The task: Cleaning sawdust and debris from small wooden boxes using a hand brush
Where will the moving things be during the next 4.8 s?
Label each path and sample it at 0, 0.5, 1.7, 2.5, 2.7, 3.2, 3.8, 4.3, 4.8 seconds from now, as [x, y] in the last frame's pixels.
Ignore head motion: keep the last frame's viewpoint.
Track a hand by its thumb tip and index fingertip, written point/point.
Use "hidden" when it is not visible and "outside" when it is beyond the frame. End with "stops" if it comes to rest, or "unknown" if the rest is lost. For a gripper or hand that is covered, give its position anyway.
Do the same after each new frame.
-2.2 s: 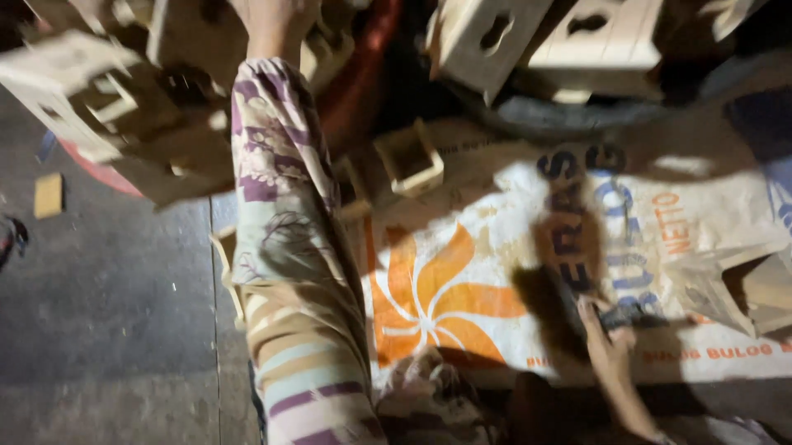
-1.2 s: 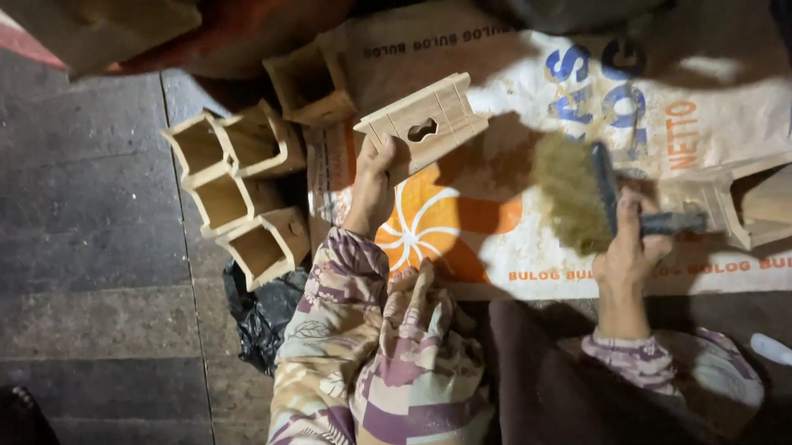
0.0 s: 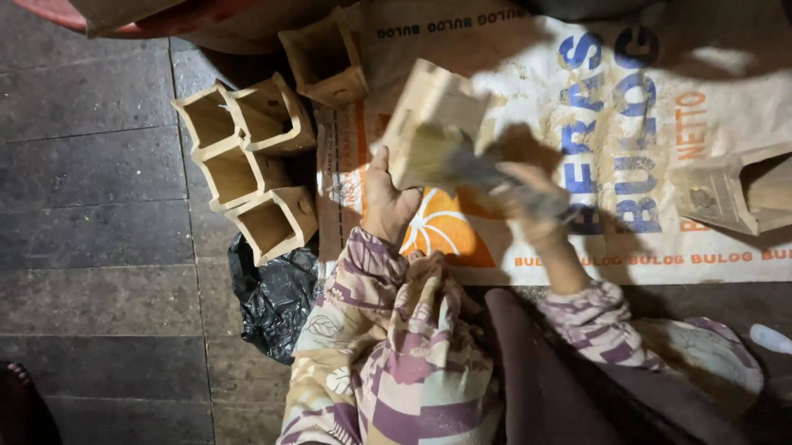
hand brush with black handle: [473, 171] [499, 177] [521, 164] [497, 166] [581, 129] [512, 165] [530, 160] [550, 138] [469, 191]
small wooden box with keyhole cutouts: [433, 124] [424, 127] [462, 164] [439, 166] [425, 173] [426, 158] [426, 168] [414, 166] [406, 151]
left hand: [380, 147]/[401, 138] [374, 148]/[397, 142] [460, 176]/[386, 120] [442, 195]/[377, 113] [426, 194]/[368, 117] [387, 170]/[400, 152] [426, 182]/[375, 130] [374, 179]/[387, 162] [374, 166]/[410, 161]
right hand: [497, 190]/[507, 173] [516, 191]/[524, 178] [514, 168]/[529, 147] [559, 163]/[556, 155] [594, 135]/[620, 133] [515, 167]/[523, 162] [541, 176]/[553, 160] [560, 153]/[578, 140] [536, 197]/[533, 188]

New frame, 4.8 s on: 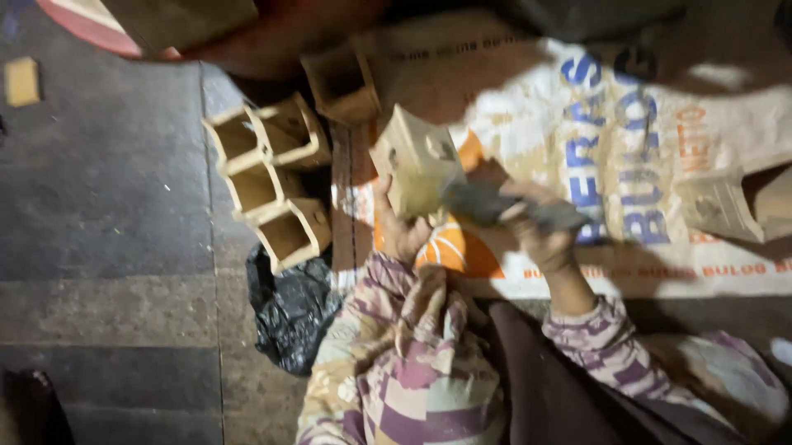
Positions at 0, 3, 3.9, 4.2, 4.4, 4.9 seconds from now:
hand brush with black handle: [476, 200] [586, 176] [735, 229] [715, 225] [704, 229] [551, 269]
small wooden box with keyhole cutouts: [736, 205] [736, 205] [736, 205] [763, 197] [721, 195] [492, 234]
right hand: [543, 206]/[540, 198] [598, 182]/[598, 180] [753, 224]/outside [737, 216]/[758, 236] [732, 218]/[752, 239] [569, 237]/[565, 234]

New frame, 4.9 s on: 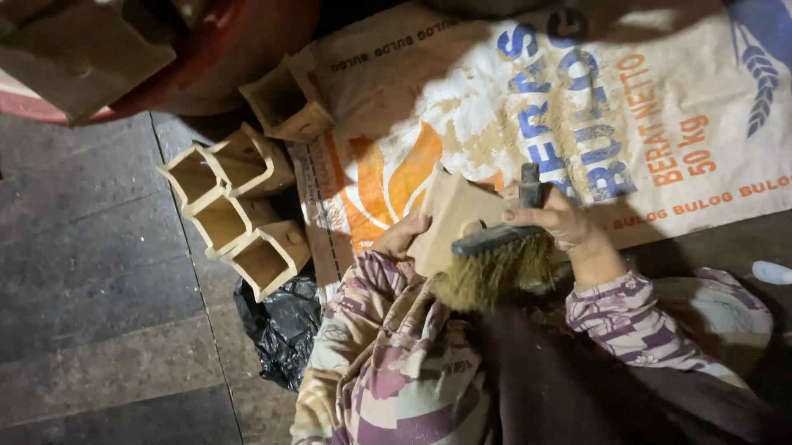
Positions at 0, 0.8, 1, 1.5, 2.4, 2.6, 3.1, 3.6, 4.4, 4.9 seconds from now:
hand brush with black handle: [501, 247] [506, 141] [525, 130] [480, 181] [472, 165] [505, 139] [459, 173] [440, 185] [444, 167] [464, 163]
small wooden box with keyhole cutouts: [458, 222] [425, 196] [418, 195] [395, 177] [384, 169] [388, 171] [379, 159] [381, 160] [395, 178] [408, 180]
left hand: [422, 210]/[438, 211] [385, 198]/[412, 193] [381, 193]/[409, 189] [364, 182]/[389, 176] [359, 186]/[377, 174] [360, 185]/[375, 170] [356, 182]/[363, 169] [339, 178]/[374, 162] [353, 187]/[379, 167] [366, 196]/[397, 177]
right hand: [510, 213]/[507, 211] [518, 139]/[527, 134] [523, 135]/[527, 130] [512, 166]/[509, 161] [487, 158]/[495, 154] [505, 147]/[507, 140] [499, 156]/[497, 157] [492, 170]/[488, 164] [501, 146]/[503, 143] [468, 171]/[474, 159]

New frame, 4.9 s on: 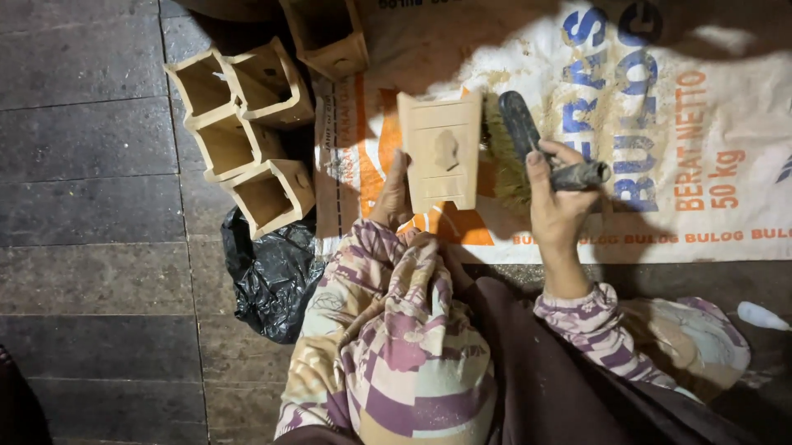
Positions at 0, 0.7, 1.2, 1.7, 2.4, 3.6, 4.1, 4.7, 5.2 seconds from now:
hand brush with black handle: [526, 146] [575, 115] [581, 134] [508, 169] [523, 162] [577, 100] [548, 140] [539, 156] [497, 126]
small wooden box with keyhole cutouts: [441, 148] [423, 145] [427, 147] [426, 140] [416, 129] [442, 143] [428, 136] [452, 151] [432, 140]
left hand: [401, 154]/[434, 142] [397, 158]/[415, 143] [384, 150]/[416, 139] [386, 149]/[413, 134] [375, 141]/[400, 127] [441, 169]/[420, 124] [405, 163]/[424, 137] [419, 167]/[419, 139] [397, 142]/[429, 138]
right hand: [528, 156]/[537, 145] [587, 117]/[601, 123] [584, 135]/[590, 134] [570, 156]/[571, 148] [544, 163]/[545, 153] [574, 112]/[592, 104] [560, 134]/[579, 147] [535, 148]/[546, 142] [534, 120]/[535, 108]

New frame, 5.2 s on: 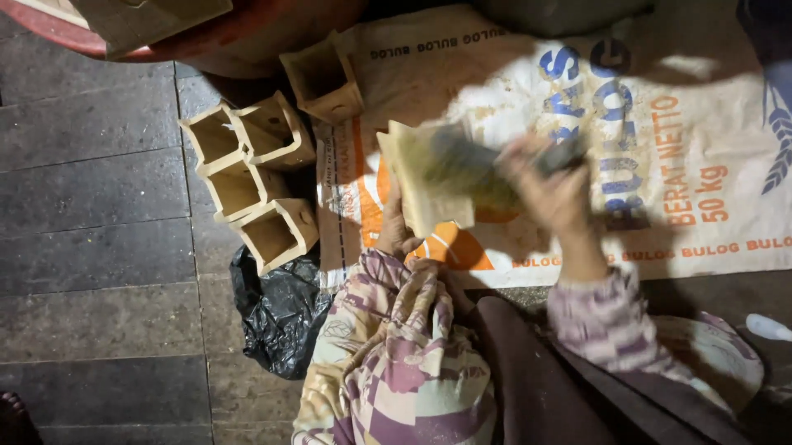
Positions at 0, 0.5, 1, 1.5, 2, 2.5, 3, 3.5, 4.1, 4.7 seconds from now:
hand brush with black handle: [480, 161] [535, 157] [491, 202] [539, 176] [561, 151] [528, 188] [509, 182] [593, 149] [559, 168] [581, 170]
small wooden box with keyhole cutouts: [426, 176] [410, 167] [433, 177] [454, 201] [424, 190] [419, 197] [444, 181] [433, 191] [416, 177] [410, 171]
left hand: [394, 179]/[423, 174] [376, 180]/[409, 171] [424, 195]/[409, 174] [413, 198]/[426, 187] [386, 183]/[416, 178] [395, 187]/[416, 179] [410, 164]/[422, 161] [401, 191]/[411, 188] [382, 181]/[405, 175] [374, 174]/[411, 157]
right hand: [513, 155]/[513, 143] [542, 155]/[551, 155] [510, 199]/[515, 196] [551, 170]/[555, 168] [578, 163]/[580, 160] [565, 173]/[555, 173] [508, 187]/[515, 179] [614, 169]/[596, 169] [554, 167]/[580, 173] [598, 180]/[600, 174]

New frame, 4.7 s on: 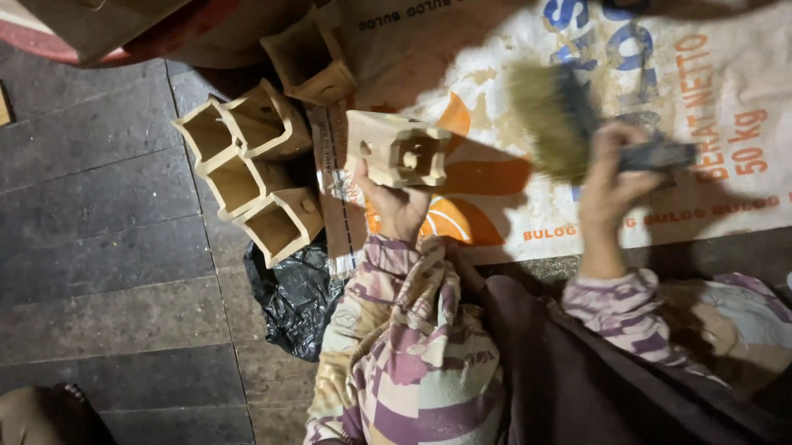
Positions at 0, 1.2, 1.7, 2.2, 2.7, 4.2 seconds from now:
hand brush with black handle: [579, 130] [544, 74] [581, 85] [556, 110] [546, 127] [506, 146]
small wooden box with keyhole cutouts: [398, 150] [454, 153] [458, 153] [463, 169] [460, 174] [440, 160]
left hand: [361, 158]/[398, 134] [454, 209]/[408, 137] [459, 210]/[422, 131] [455, 218]/[436, 138] [449, 222]/[429, 135] [398, 165]/[420, 158]
right hand: [599, 139]/[601, 132] [560, 55]/[568, 71] [598, 90]/[628, 106] [578, 95]/[592, 110] [584, 98]/[591, 100] [498, 155]/[512, 144]

